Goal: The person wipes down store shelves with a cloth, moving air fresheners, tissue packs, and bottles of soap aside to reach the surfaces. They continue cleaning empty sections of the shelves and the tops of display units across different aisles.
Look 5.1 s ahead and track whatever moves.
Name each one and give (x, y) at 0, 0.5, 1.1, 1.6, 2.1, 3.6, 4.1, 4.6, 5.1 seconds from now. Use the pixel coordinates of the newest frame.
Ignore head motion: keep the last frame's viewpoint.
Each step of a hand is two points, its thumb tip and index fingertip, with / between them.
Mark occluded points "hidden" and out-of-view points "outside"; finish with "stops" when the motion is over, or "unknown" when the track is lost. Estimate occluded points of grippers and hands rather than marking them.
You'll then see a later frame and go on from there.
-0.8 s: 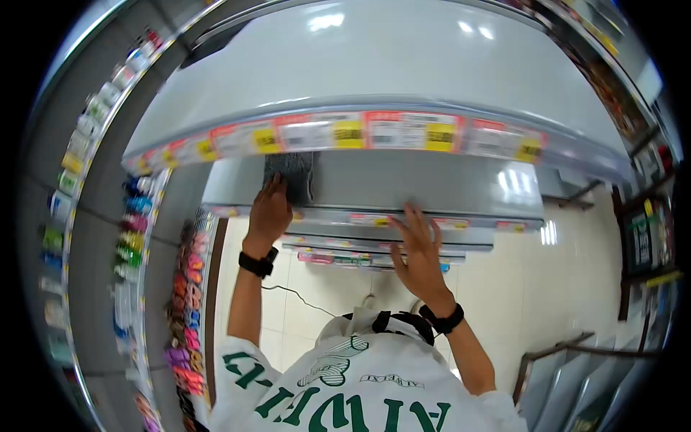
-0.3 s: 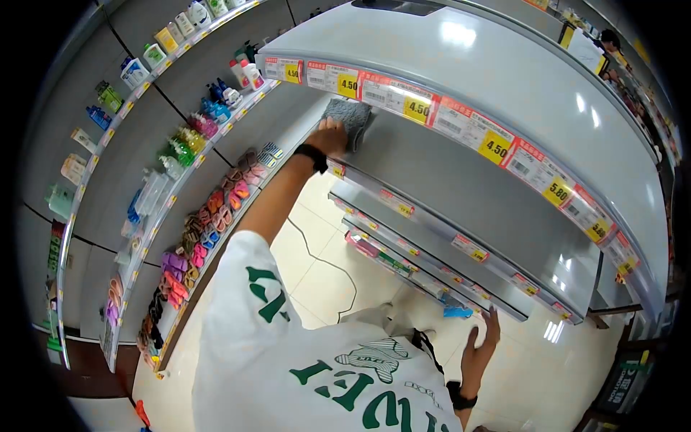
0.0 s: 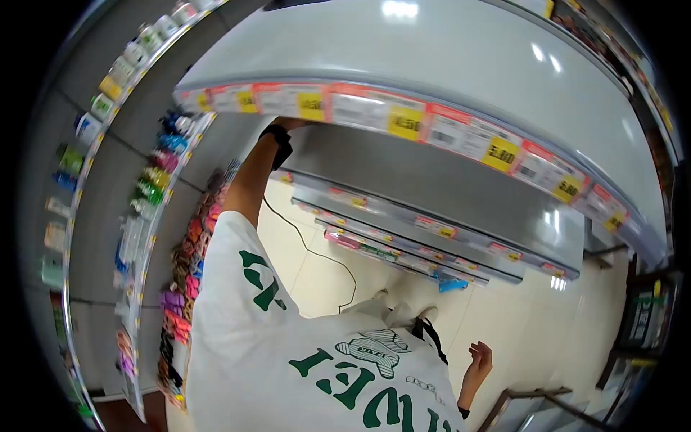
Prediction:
gray folded cleaning cloth: (339, 120) (429, 116) (519, 124) (579, 181) (577, 202) (560, 391) (543, 373) (532, 317) (512, 272)
left hand: (310, 122)/(306, 113) (363, 88)/(352, 76) (527, 137)/(508, 113) (578, 202)/(572, 172) (572, 223)/(572, 191) (570, 382)/(570, 373) (546, 365)/(542, 361) (535, 317)/(531, 309) (517, 277)/(521, 259)
right hand: (479, 349)/(478, 341) (467, 356)/(464, 350) (495, 371)/(494, 366) (497, 373)/(496, 368) (509, 368)/(505, 364) (565, 398)/(560, 386) (560, 374)/(551, 366) (523, 370)/(518, 369) (513, 381)/(509, 380)

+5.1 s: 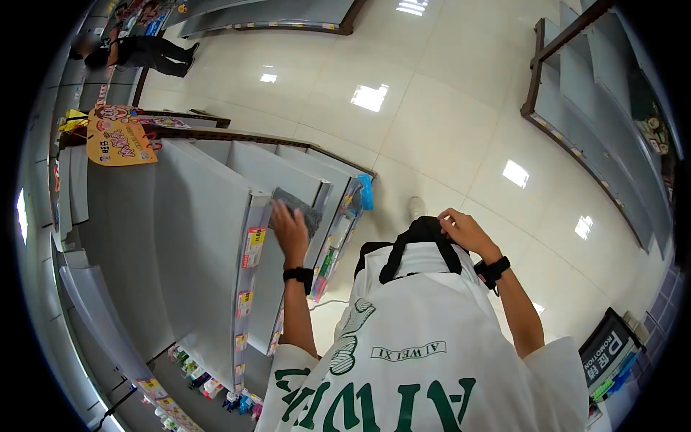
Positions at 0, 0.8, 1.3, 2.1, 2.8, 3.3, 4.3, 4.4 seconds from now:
gray folded cleaning cloth: (297, 213) (284, 194) (268, 262) (258, 331) (231, 327) (225, 309) (235, 176) (241, 173)
left hand: (302, 206)/(285, 197) (299, 191)/(277, 182) (283, 252)/(269, 249) (262, 325)/(248, 321) (233, 320)/(222, 320) (221, 302)/(212, 305) (246, 163)/(227, 165) (253, 160)/(234, 159)
right hand: (445, 219)/(444, 219) (449, 244)/(449, 243) (413, 269)/(414, 268) (394, 350)/(395, 348) (391, 380)/(390, 380) (394, 377)/(393, 377) (444, 349)/(443, 349) (444, 348)/(444, 349)

